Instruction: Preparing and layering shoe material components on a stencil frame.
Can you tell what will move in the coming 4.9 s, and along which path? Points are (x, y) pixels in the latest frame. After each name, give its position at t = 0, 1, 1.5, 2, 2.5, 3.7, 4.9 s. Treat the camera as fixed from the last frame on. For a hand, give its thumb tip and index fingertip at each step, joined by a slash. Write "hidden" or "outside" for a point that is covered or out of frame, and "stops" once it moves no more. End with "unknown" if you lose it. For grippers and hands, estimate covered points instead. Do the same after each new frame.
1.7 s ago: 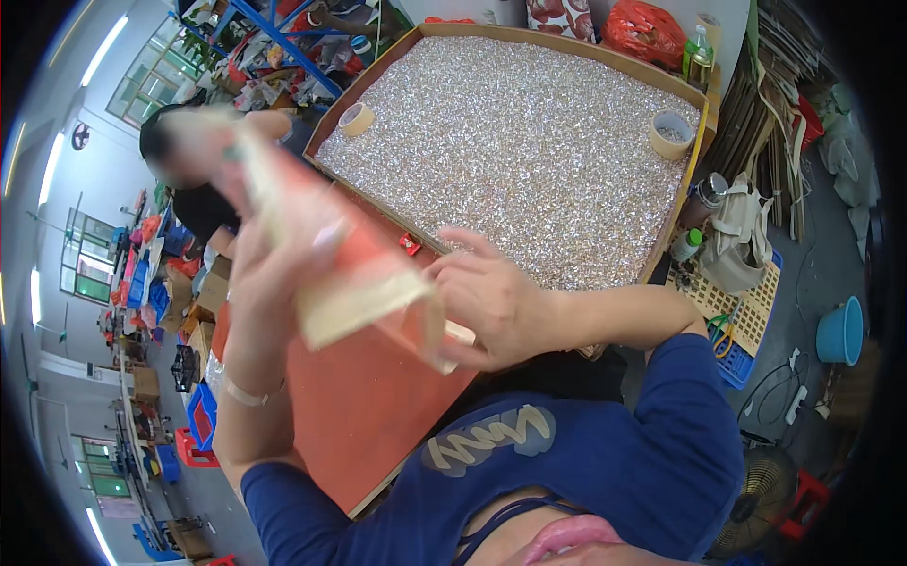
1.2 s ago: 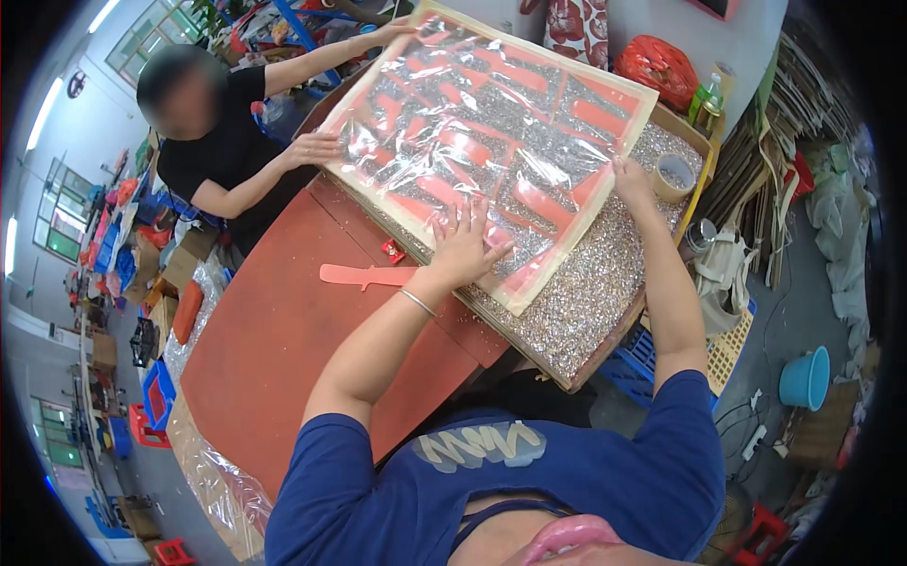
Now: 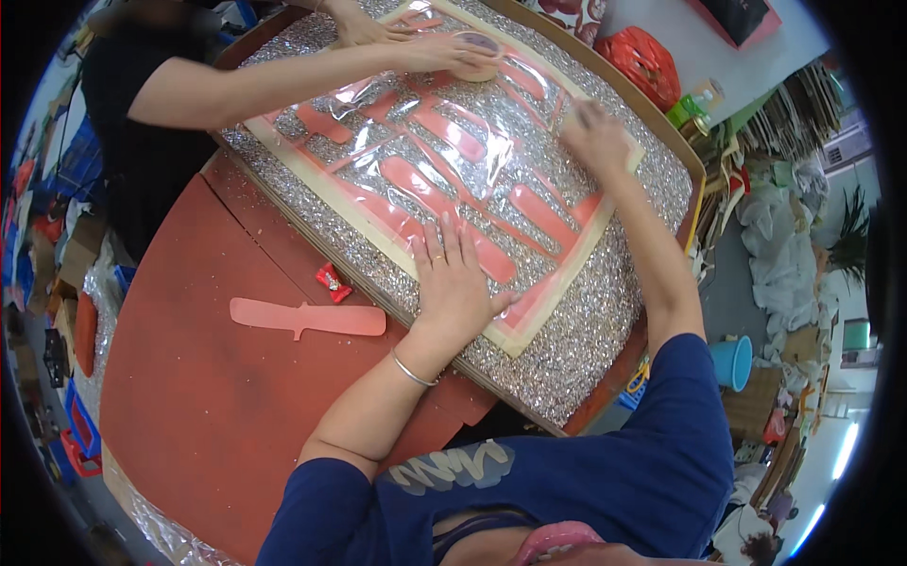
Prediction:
pink stencil sheet with clear film and taped border: (446, 156) hidden hidden hidden (437, 162) hidden (437, 175)
roll of beige masking tape: (584, 125) (528, 59) (474, 66) (442, 120) (364, 166) (536, 216) (563, 203)
right hand: (569, 135)/(573, 109) (502, 73)/(517, 54) (451, 89)/(450, 66) (438, 140)/(429, 114) (372, 170)/(363, 149) (545, 220)/(542, 183) (554, 222)/(553, 179)

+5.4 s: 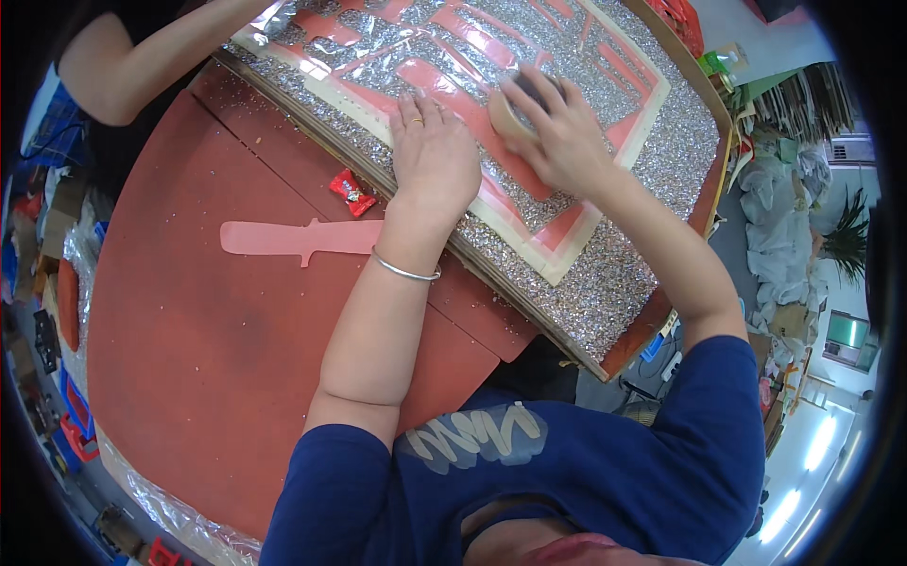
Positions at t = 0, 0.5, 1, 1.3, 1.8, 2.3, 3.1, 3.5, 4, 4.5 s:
roll of beige masking tape: (524, 108) (518, 148) (604, 112) (497, 123) (572, 127) (464, 21) (484, 6) (448, 8) (565, 22) (544, 13)
left hand: (454, 139)/(434, 103) (455, 141)/(433, 97) (442, 134)/(412, 93) (450, 138)/(421, 90) (481, 148)/(452, 109) (520, 182)/(496, 140) (524, 185)/(500, 139) (535, 187)/(500, 139) (524, 187)/(497, 141) (530, 192)/(493, 145)
right hand: (521, 144)/(509, 104) (518, 188)/(496, 138) (589, 145)/(589, 96) (496, 160)/(473, 119) (560, 156)/(548, 102) (457, 45)/(442, 0) (468, 31)/outside (425, 41)/outside (540, 25)/outside (531, 15)/outside

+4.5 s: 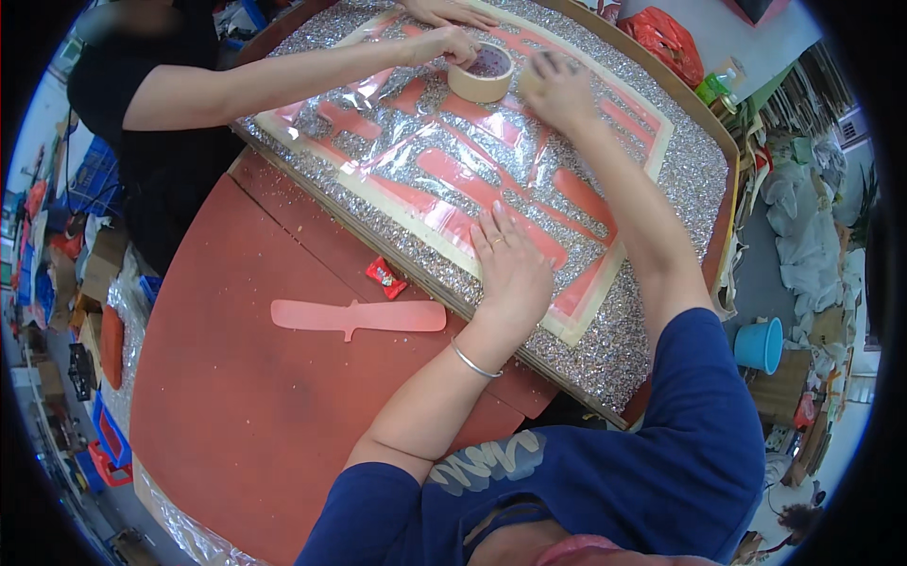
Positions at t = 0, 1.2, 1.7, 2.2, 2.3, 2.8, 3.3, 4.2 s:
roll of beige masking tape: (544, 78) (631, 95) (638, 120) (529, 155) (528, 103) (582, 123) (555, 178) (704, 170)
left hand: (546, 260)/(509, 219) (548, 268)/(506, 222) (544, 273)/(506, 219) (545, 275)/(511, 224) (547, 273)/(517, 230) (549, 300)/(515, 226) (484, 236)/(483, 206) (543, 267)/(502, 208)
right hand: (532, 82)/(541, 60) (612, 106)/(612, 80) (627, 135)/(627, 98) (527, 182)/(508, 136) (520, 125)/(514, 80) (561, 144)/(559, 115) (547, 208)/(534, 162) (653, 159)/(659, 148)

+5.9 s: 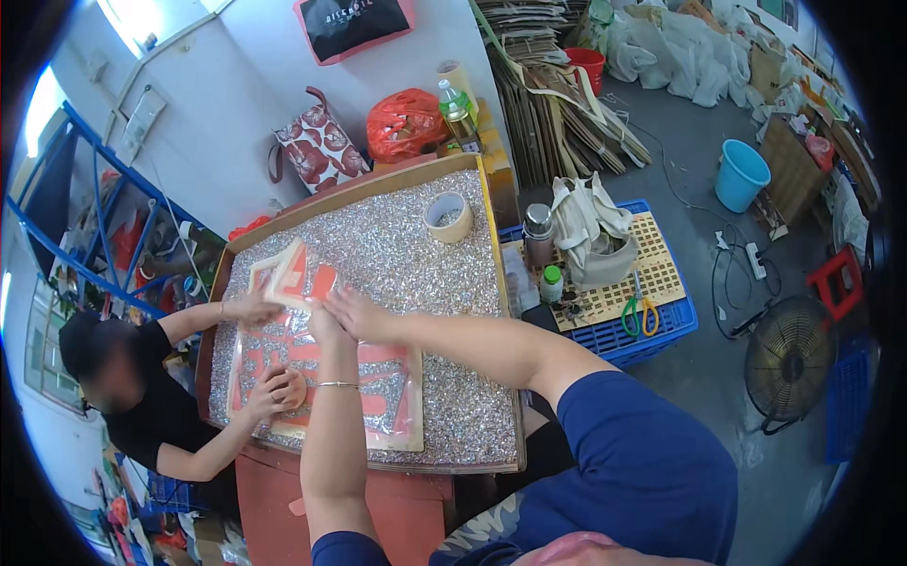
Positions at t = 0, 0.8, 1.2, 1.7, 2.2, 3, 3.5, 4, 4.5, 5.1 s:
pink stencil sheet with clear film and taped border: (326, 365) (304, 357) (317, 372) (316, 375) (309, 381) (312, 390) (315, 383) (311, 382) (283, 367) (262, 322)
left hand: (304, 294)/(322, 293) (349, 295)/(360, 311) (310, 314)/(329, 322) (344, 376)/(346, 377) (335, 380)/(325, 376) (336, 380)/(328, 373) (337, 379)/(329, 372) (336, 380)/(331, 373) (325, 349)/(329, 346) (222, 247)/(250, 255)
right hand: (333, 305)/(330, 282) (324, 465)/(346, 438) (366, 334)/(358, 300) (396, 333)/(366, 319) (394, 330)/(365, 322) unknown

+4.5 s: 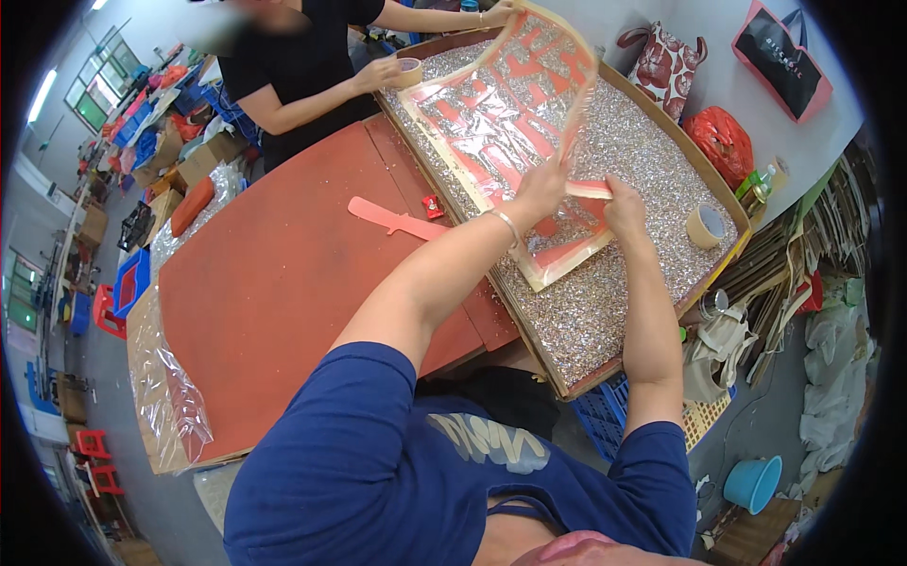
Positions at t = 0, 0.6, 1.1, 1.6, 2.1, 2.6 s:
pink stencil sheet with clear film and taped border: (510, 127) (597, 96) (563, 71) (257, 277) (285, 292) (277, 306)
left hand: (568, 162)/(563, 164) (691, 54)/(684, 79) outside (209, 372)/(207, 358) (231, 393)/(226, 382) (208, 423)/(218, 387)
right hand: (609, 202)/(605, 179) (643, 166)/(652, 145) (571, 177)/(597, 141) (381, 324)/(344, 309) (351, 400)/(340, 358) (243, 415)/(234, 392)

